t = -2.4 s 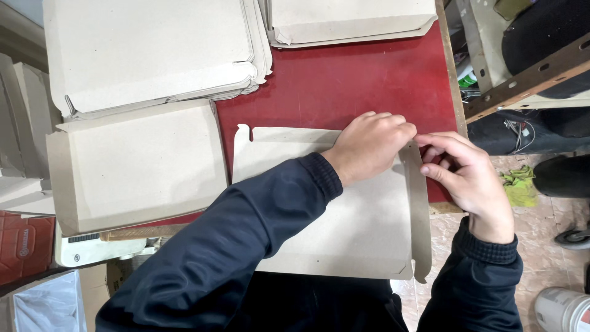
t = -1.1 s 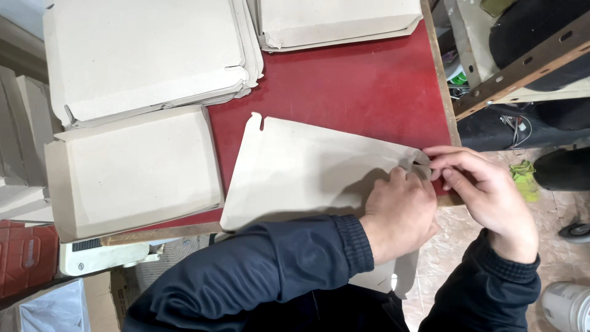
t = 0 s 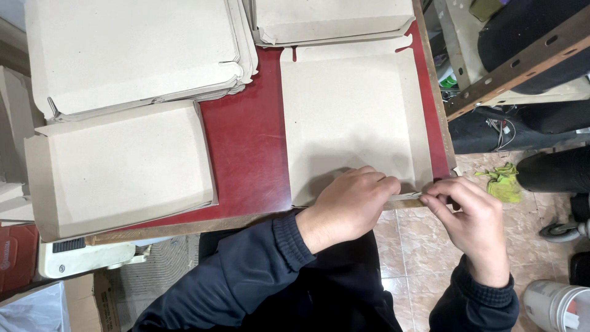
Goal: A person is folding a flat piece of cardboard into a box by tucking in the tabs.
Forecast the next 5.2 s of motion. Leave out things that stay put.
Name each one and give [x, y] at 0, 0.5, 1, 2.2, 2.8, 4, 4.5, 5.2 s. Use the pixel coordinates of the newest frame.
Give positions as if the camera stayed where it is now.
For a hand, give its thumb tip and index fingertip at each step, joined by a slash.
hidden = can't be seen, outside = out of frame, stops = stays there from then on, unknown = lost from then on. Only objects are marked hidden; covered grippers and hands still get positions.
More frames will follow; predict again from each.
cardboard box blank with corner tabs: [355, 124] [353, 123] [352, 123] [350, 122] [351, 127] [372, 129] [380, 129] [381, 130]
left hand: [377, 198]/[390, 198] [381, 197]/[389, 203] [382, 194]/[388, 204] [381, 201]/[382, 210] [308, 193]/[336, 189] [356, 202]/[351, 208] [368, 209]/[364, 212] [364, 205]/[367, 212]
right hand: [421, 198]/[428, 196] [421, 206]/[417, 196] [428, 207]/[419, 203] [428, 207]/[423, 201] [446, 202]/[440, 201] [364, 221]/[364, 220] [367, 226]/[378, 232] [390, 226]/[379, 233]

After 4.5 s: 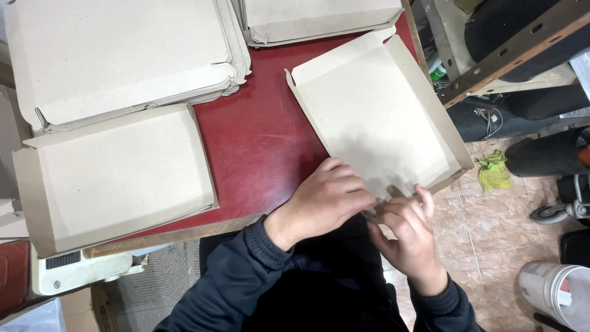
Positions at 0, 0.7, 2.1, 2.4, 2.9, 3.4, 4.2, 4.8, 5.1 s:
cardboard box blank with corner tabs: [378, 122] [379, 123] [351, 125] [351, 125] [352, 127] [352, 152] [360, 179] [316, 151] [307, 147]
left hand: [370, 202]/[367, 205] [366, 198]/[370, 205] [361, 190]/[367, 204] [360, 192]/[371, 207] [356, 191]/[372, 205] [342, 226]/[342, 237] [291, 224]/[308, 210] [288, 225]/[300, 205] [325, 210]/[328, 211]
right hand: [370, 219]/[381, 224] [392, 217]/[382, 225] [386, 234]/[388, 216] [387, 234]/[387, 216] [391, 230]/[391, 219] [456, 182]/[457, 177] [407, 208]/[424, 162] [430, 196]/[417, 176] [398, 201]/[391, 189]

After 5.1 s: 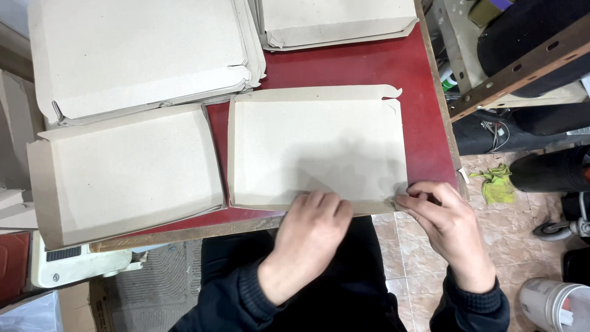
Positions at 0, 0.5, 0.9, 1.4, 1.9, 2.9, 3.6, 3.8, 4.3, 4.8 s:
cardboard box blank with corner tabs: [316, 150] [313, 149] [311, 150] [310, 149] [310, 149] [318, 155] [332, 172] [322, 160] [315, 141] [316, 137]
left hand: [330, 214]/[334, 215] [354, 197]/[362, 199] [358, 196]/[363, 197] [360, 197]/[367, 195] [358, 188]/[361, 204] [364, 203]/[362, 217] [291, 247]/[299, 254] [266, 221]/[283, 216] [330, 220]/[337, 223] [339, 212]/[344, 213]
right hand: [404, 209]/[398, 196] [400, 200]/[398, 198] [394, 195]/[395, 197] [396, 197]/[389, 202] [401, 205]/[388, 200] [411, 203]/[407, 196] [428, 216]/[416, 198] [395, 240]/[388, 215] [368, 234]/[374, 201] [369, 220]/[371, 209]

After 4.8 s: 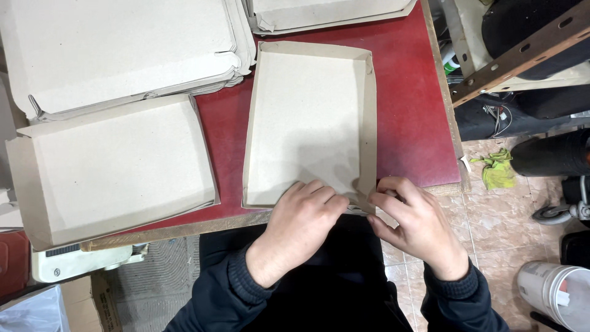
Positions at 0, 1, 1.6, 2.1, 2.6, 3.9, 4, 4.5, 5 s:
cardboard box blank with corner tabs: [312, 127] [312, 126] [312, 126] [313, 131] [334, 152] [283, 171] [266, 171] [222, 182] [222, 183]
folded cardboard box lid: [114, 170] [114, 170] [114, 170] [114, 170] [114, 170] [432, 133] [413, 134] [343, 151] [334, 149]
left hand: [336, 205]/[341, 206] [327, 209]/[342, 205] [330, 209]/[341, 205] [335, 215]/[343, 210] [336, 240]/[342, 229] [320, 221]/[324, 221] [336, 218]/[340, 217] [235, 249]/[216, 221] [227, 214]/[214, 185]
right hand: [367, 213]/[369, 201] [363, 214]/[362, 203] [356, 215]/[353, 202] [372, 218]/[369, 204] [423, 213]/[407, 209] [568, 224]/[550, 178] [544, 222]/[524, 196] [458, 197]/[445, 213] [449, 184]/[437, 206]

